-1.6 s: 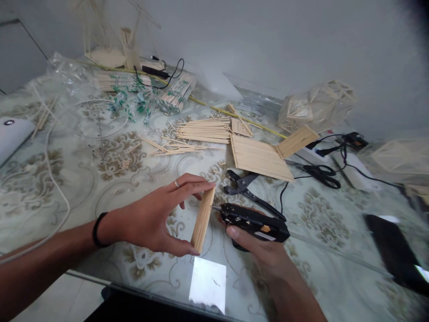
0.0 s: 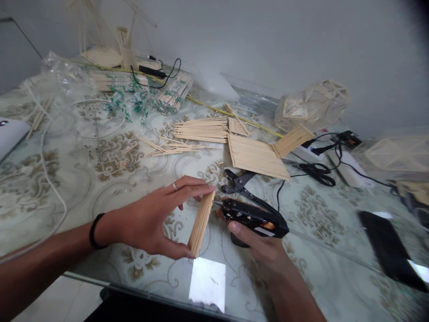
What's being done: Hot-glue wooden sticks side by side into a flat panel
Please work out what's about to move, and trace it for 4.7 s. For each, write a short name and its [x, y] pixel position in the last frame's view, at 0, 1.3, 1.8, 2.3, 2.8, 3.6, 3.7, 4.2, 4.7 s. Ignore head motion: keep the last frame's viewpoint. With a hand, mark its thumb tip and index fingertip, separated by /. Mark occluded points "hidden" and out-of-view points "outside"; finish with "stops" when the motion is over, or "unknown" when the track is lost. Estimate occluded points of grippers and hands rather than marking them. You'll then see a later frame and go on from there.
small panel of wooden sticks: [202, 224] [202, 224] [150, 126] [140, 120] [152, 132] [190, 194] [193, 193] [197, 199] [196, 197]
black hot glue gun: [253, 218] [257, 214] [220, 194] [208, 194] stops
left hand: [191, 259]/[221, 189] [189, 254]/[222, 190] [158, 152]/[154, 112] [149, 143]/[142, 105] [161, 157]/[148, 108] [187, 217]/[203, 159] [186, 215]/[203, 158] [188, 219]/[212, 168] [189, 219]/[209, 169]
right hand: [225, 218]/[224, 204] [227, 213]/[225, 212] [219, 205]/[219, 194] [180, 166]/[173, 167] [154, 157]/[153, 153] [228, 188]/[231, 174] [229, 191]/[232, 174] [224, 196]/[231, 174] [215, 209]/[223, 175]

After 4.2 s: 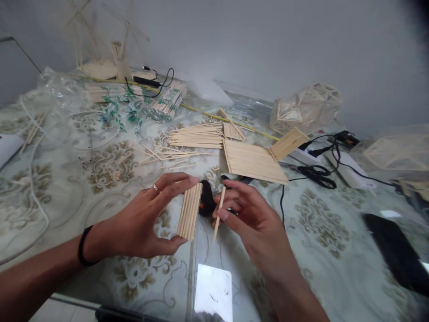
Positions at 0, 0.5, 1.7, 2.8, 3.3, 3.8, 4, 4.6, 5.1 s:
small panel of wooden sticks: [190, 212] [189, 209] [192, 218] [193, 220] [194, 222] [193, 226] stops
thin wooden stick: [219, 213] [216, 216] [204, 220] [202, 222] [202, 222] [202, 227] stops
left hand: [182, 232]/[202, 180] [184, 232]/[200, 181] [185, 246]/[204, 188] [186, 248]/[205, 188] [187, 249]/[205, 191] [191, 266]/[208, 192] [188, 267]/[209, 194] [187, 262]/[209, 196] [191, 267]/[207, 191]
right hand: [218, 208]/[224, 184] [209, 222]/[216, 185] [189, 257]/[220, 179] [192, 261]/[221, 178] [190, 257]/[220, 178] [190, 263]/[218, 180] [189, 264]/[216, 180] [188, 264]/[217, 181] [189, 260]/[217, 184]

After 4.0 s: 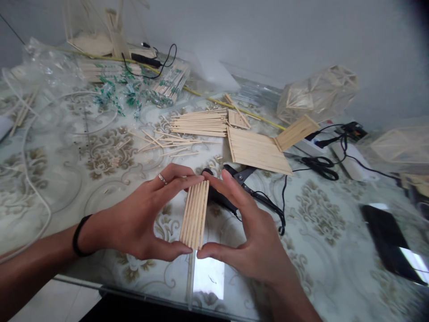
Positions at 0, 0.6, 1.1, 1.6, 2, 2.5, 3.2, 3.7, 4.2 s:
small panel of wooden sticks: [194, 215] [193, 214] [193, 213] [191, 213] [192, 214] [189, 216] stops
left hand: [190, 253]/[215, 180] [188, 247]/[214, 182] [193, 253]/[212, 177] [184, 236]/[206, 181] [187, 244]/[207, 179] [182, 244]/[202, 183] [185, 255]/[206, 186] [186, 260]/[207, 185] [186, 255]/[206, 183]
right hand: [191, 250]/[223, 166] [190, 249]/[224, 167] [191, 246]/[224, 170] [192, 235]/[211, 172] [189, 246]/[227, 169] [190, 246]/[226, 170] [189, 253]/[222, 171] [188, 255]/[221, 175] [189, 245]/[219, 173]

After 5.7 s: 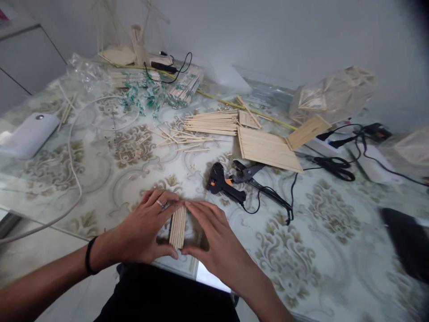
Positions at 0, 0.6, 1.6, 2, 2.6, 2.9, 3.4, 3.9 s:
left hand: [178, 256]/[185, 205] [173, 241]/[185, 205] [176, 239]/[185, 205] [178, 240]/[186, 206] [177, 239]/[187, 208] [177, 242]/[186, 208] stops
right hand: [184, 250]/[183, 203] [186, 244]/[186, 201] [185, 245]/[185, 205] [187, 241]/[185, 203] [188, 237]/[186, 209] [187, 239]/[186, 211] [183, 243]/[181, 210] [181, 245]/[179, 208]

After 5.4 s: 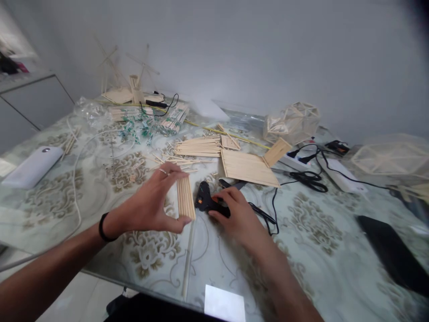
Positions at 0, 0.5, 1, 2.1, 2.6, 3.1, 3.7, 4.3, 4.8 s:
small panel of wooden sticks: [186, 199] [186, 196] [190, 200] [192, 201] [193, 204] [194, 206] [195, 210] [196, 213] [196, 216]
black hot glue gun: [206, 199] [226, 200] [233, 220] [234, 226] [235, 226] [237, 224] [240, 222] [242, 220] [244, 218]
left hand: [185, 217]/[190, 177] [184, 212]/[189, 176] [189, 218]/[193, 181] [191, 224]/[197, 183] [191, 228]/[199, 185] [191, 233]/[202, 186] [191, 238]/[203, 191] [191, 242]/[203, 192] [192, 249]/[205, 193]
right hand: [212, 209]/[210, 199] [224, 212]/[223, 205] [217, 227]/[221, 232] [215, 238]/[211, 222] [217, 236]/[214, 216] [218, 231]/[214, 214] [220, 229]/[216, 212] [219, 226]/[217, 211] [220, 223]/[220, 209]

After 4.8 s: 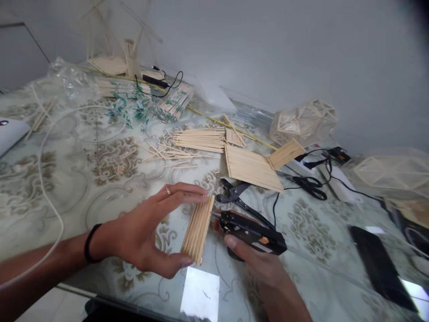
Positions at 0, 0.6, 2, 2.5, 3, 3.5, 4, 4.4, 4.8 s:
small panel of wooden sticks: [198, 230] [199, 236] [199, 242] [145, 141] [146, 146] [177, 192] [186, 211] stops
black hot glue gun: [251, 232] [255, 231] [256, 227] [220, 202] [208, 200] stops
thin wooden stick: hidden hidden hidden hidden hidden [205, 186] [216, 211] [227, 216] [232, 214]
left hand: [189, 270]/[213, 203] [189, 276]/[214, 209] [189, 284]/[216, 213] [145, 162]/[144, 129] [146, 160]/[149, 131] [174, 212]/[184, 166] [180, 228]/[200, 189] stops
right hand: [222, 234]/[220, 214] [223, 233]/[222, 214] [229, 225]/[226, 219] [221, 214]/[217, 204] [194, 168]/[188, 167] [202, 191]/[207, 168] [210, 229]/[219, 183] [217, 241]/[223, 191] [225, 229]/[226, 192]

